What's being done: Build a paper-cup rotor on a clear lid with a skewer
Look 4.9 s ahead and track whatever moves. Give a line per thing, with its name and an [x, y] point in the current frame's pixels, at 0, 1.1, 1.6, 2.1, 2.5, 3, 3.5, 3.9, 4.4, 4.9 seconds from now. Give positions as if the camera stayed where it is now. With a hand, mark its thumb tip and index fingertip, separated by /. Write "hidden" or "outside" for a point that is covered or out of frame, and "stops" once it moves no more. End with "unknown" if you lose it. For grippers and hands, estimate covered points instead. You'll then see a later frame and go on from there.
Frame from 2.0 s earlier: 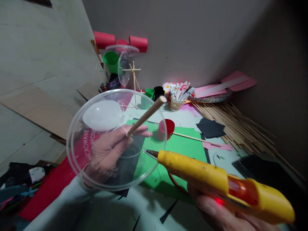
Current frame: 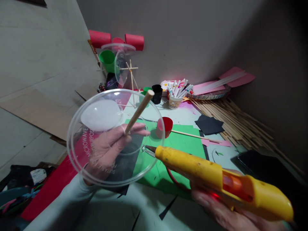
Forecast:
clear plastic lid with wooden skewer: [118, 137] [118, 137] [115, 134] [102, 119] [111, 123] [113, 126] [111, 125] [109, 124] [120, 130] [130, 137]
yellow hot glue gun: [217, 180] hidden [218, 177] [227, 131] [213, 137] [216, 140] [196, 131] stops
red paper cup: [164, 127] [164, 127] [164, 127] [164, 127] [164, 127] [164, 127] [161, 139] [158, 140] [169, 139] [182, 161]
left hand: [133, 133]/[143, 125] [132, 133]/[143, 124] [128, 130]/[137, 121] [117, 116]/[121, 108] [135, 130]/[132, 115] [137, 138]/[133, 117] [136, 132]/[132, 115] [135, 130]/[132, 115] [141, 139]/[137, 121] [150, 148]/[148, 125]

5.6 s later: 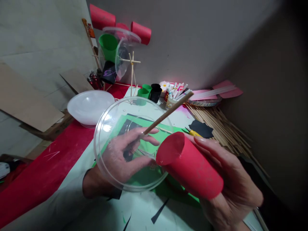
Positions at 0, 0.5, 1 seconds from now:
right hand: [185, 164]/[205, 140] [180, 173]/[194, 145] [181, 169]/[194, 143]

